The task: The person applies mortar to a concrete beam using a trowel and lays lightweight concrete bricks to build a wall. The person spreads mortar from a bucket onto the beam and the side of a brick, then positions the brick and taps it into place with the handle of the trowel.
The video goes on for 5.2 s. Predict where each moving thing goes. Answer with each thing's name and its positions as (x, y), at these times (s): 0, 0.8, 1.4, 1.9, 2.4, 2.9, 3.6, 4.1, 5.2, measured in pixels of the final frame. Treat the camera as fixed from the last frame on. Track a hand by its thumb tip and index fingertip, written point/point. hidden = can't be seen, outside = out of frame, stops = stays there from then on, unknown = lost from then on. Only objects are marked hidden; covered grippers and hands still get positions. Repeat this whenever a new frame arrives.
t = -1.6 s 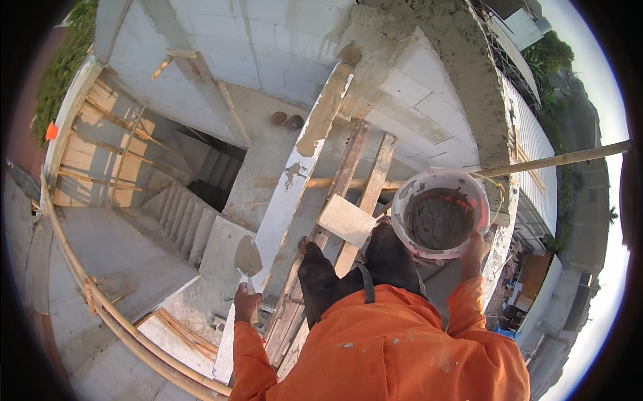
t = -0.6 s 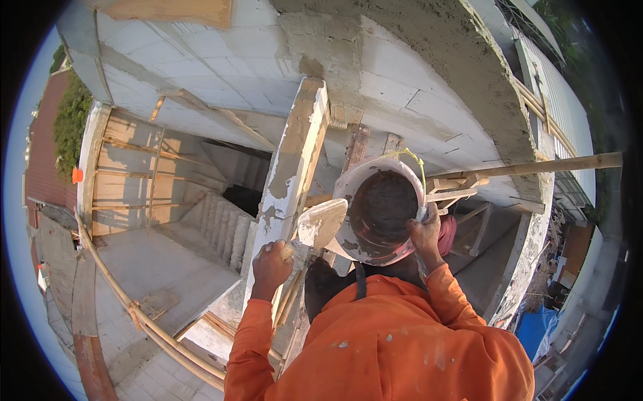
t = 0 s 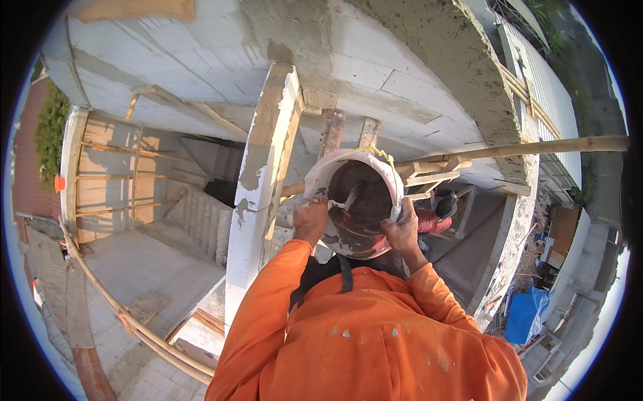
pink plastic mortar bucket: (355, 204) (382, 158) (395, 152) (409, 169) (406, 167) (407, 160) (397, 165) (406, 161) (389, 158)
metal mortar trowel: (341, 204) (384, 177) (317, 117) (291, 83) (292, 73) (306, 46) (300, 59) (311, 56) (349, 150)
left hand: (322, 209)/(321, 201) (360, 200)/(356, 188) (324, 147)/(314, 148) (309, 102)/(301, 106) (318, 83)/(308, 87) (344, 61)/(328, 63) (333, 78)/(317, 76) (348, 60)/(334, 67) (320, 161)/(320, 150)
right hand: (386, 221)/(395, 206) (415, 176)/(423, 168) (428, 164)/(435, 156) (438, 187)/(448, 180) (431, 189)/(442, 180) (425, 182)/(436, 176) (423, 181)/(433, 175) (419, 183)/(431, 178) (415, 181)/(419, 177)

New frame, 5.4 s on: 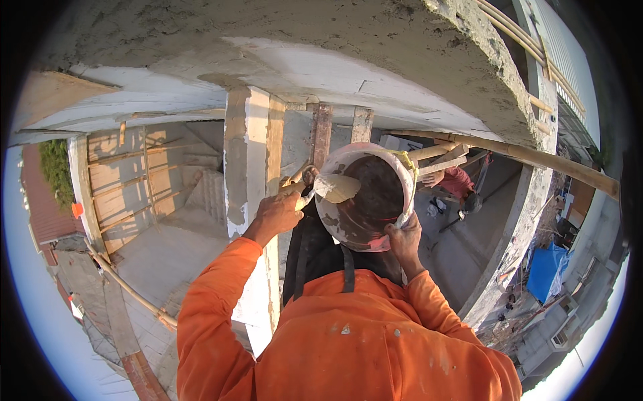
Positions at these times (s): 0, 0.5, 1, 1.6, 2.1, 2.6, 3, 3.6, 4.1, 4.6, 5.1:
pink plastic mortar bucket: (366, 197) (371, 196) (371, 196) (368, 199) (364, 200) (365, 196) (364, 195) (367, 199) (357, 193) (333, 191) (337, 183)
metal mortar trowel: (330, 188) (339, 189) (366, 165) (350, 176) (362, 214) (358, 202) (251, 142) (241, 135) (239, 168) (322, 185) (355, 199)
left hand: (296, 213)/(296, 197) (320, 209)/(318, 197) (344, 186)/(350, 172) (340, 189)/(337, 186) (350, 223)/(346, 224) (332, 220)/(333, 227) (250, 173)/(255, 177) (250, 153)/(242, 152) (250, 192)/(240, 190) (322, 208)/(319, 205) (336, 227)/(339, 219)
right hand: (390, 227)/(397, 220) (393, 227)/(400, 221) (390, 223)/(398, 216) (383, 228)/(392, 223) (385, 233)/(392, 225) (394, 226)/(401, 216) (396, 221)/(403, 212) (400, 225)/(405, 212) (390, 213)/(395, 198) (365, 206)/(374, 198) (372, 197)/(376, 184)

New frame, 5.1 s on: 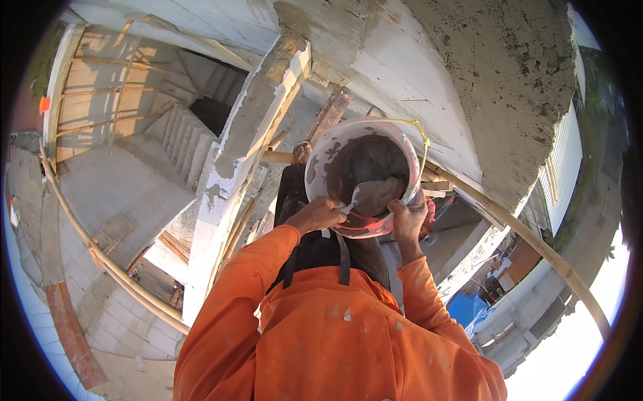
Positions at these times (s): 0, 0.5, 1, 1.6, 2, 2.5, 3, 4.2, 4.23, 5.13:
pink plastic mortar bucket: (364, 177) (356, 174) (359, 191) (357, 184) (355, 177) (345, 176) (345, 172) (358, 183) stops
metal mortar trowel: (369, 197) (257, 99) (246, 139) (243, 148) (239, 164) (328, 177) (355, 193) (223, 185) (221, 187) (335, 185)
left hand: (343, 217)/(344, 210) (259, 132)/(251, 126) (251, 160)/(241, 159) (249, 173)/(241, 168) (249, 190)/(240, 184) (326, 199)/(322, 198) (333, 216)/(331, 217) (235, 206)/(226, 202) (235, 206)/(226, 203) (336, 221)/(326, 211)
right hand: (394, 203)/(400, 193) (389, 201)/(396, 192) (392, 212)/(399, 200) (392, 206)/(397, 192) (389, 199)/(394, 185) (379, 198)/(385, 188) (384, 194)/(390, 185) (393, 205)/(399, 188) (393, 205)/(400, 187) (400, 192)/(404, 177)

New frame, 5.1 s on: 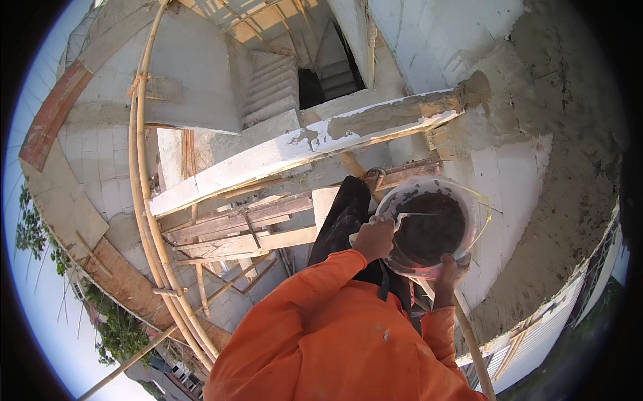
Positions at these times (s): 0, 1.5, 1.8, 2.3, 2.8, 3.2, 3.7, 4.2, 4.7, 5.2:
pink plastic mortar bucket: (426, 228) (358, 220) (346, 223) (347, 225) (355, 233) (353, 235) (348, 236) (334, 234) stops
metal mortar trowel: (410, 215) (346, 216) (335, 225) (338, 237) (322, 135) (297, 149) (279, 152) (324, 215) (340, 248) (290, 157)
left hand: (387, 240)/(386, 227) (321, 228)/(325, 217) (317, 234)/(320, 228) (303, 250)/(312, 245) (309, 153)/(310, 139) (282, 167)/(283, 158) (264, 174)/(265, 164) (302, 226)/(306, 220) (313, 260)/(323, 251) (266, 182)/(270, 169)
right hand: (446, 257)/(455, 249) (375, 245)/(383, 247) (361, 251)/(371, 252) (362, 257)/(370, 255) (366, 268)/(376, 262) (364, 270)/(374, 263) (358, 272)/(371, 264) (343, 267)/(353, 266) (340, 269)/(350, 267) (347, 269)/(358, 262)

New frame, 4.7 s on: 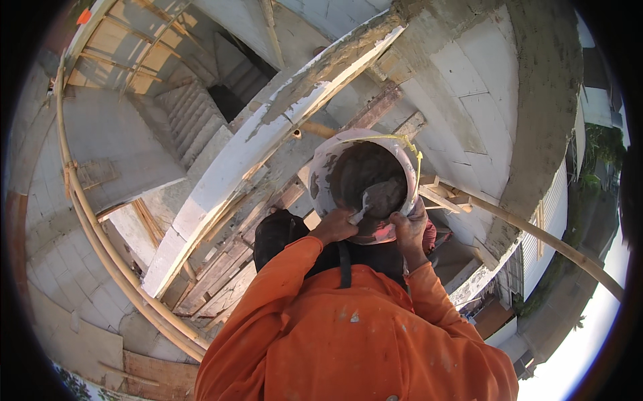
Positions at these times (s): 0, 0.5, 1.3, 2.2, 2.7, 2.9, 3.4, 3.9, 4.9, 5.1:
pink plastic mortar bucket: (365, 185) (367, 184) (361, 185) (344, 192) (348, 184) (347, 188) (344, 191) (351, 190) (370, 184) (376, 181)
metal mortar trowel: (374, 200) (269, 136) (217, 186) (343, 208) (328, 180) (259, 168) (185, 224) (188, 225) (262, 129) (265, 125)
left hand: (354, 229)/(356, 215) (257, 178)/(252, 162) (214, 217)/(210, 209) (323, 218)/(326, 208) (301, 220)/(304, 202) (244, 209)/(241, 191) (187, 242)/(184, 238) (193, 245)/(191, 240) (256, 156)/(255, 150) (260, 152)/(259, 147)
right hand: (395, 215)/(402, 207) (402, 211)/(407, 198) (398, 208)/(402, 194) (374, 215)/(384, 208) (386, 207)/(389, 190) (387, 209)/(390, 189) (385, 212)/(388, 194) (392, 211)/(396, 195) (409, 211)/(412, 193) (415, 208)/(418, 190)

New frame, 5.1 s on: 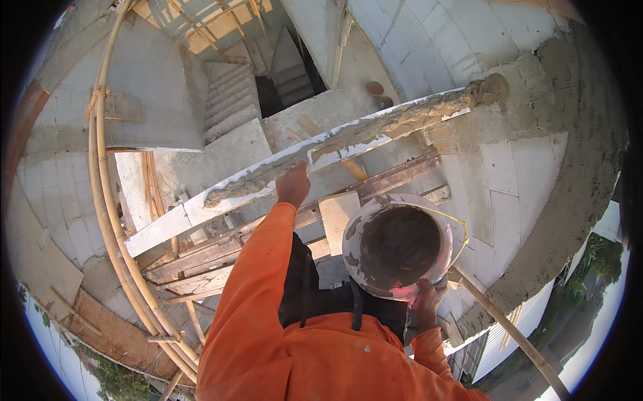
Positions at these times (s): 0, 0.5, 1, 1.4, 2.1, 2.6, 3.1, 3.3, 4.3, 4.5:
pink plastic mortar bucket: (398, 247) (399, 245) (381, 245) (365, 248) (397, 240) (416, 245) (398, 237) (373, 235) (221, 268) (222, 267)
metal mortar trowel: (315, 152) (312, 172) (220, 204) (196, 218) (278, 177) (317, 158) (293, 215) (258, 235) (245, 310) (229, 291)
left hand: (300, 176)/(301, 171) (307, 192)/(306, 186) (225, 229)/(226, 224) (189, 250)/(190, 243) (272, 202)/(266, 190) (302, 182)/(298, 170) (289, 234)/(282, 225) (264, 274)/(257, 268) (261, 316)/(261, 318) (243, 301)/(243, 302)
right hand: (422, 282)/(430, 268) (427, 276)/(434, 264) (413, 272)/(421, 258) (397, 271)/(404, 256) (418, 273)/(425, 260) (433, 282)/(441, 268) (420, 268)/(429, 257) (398, 261)/(408, 246) (232, 260)/(234, 254) (239, 259)/(243, 250)

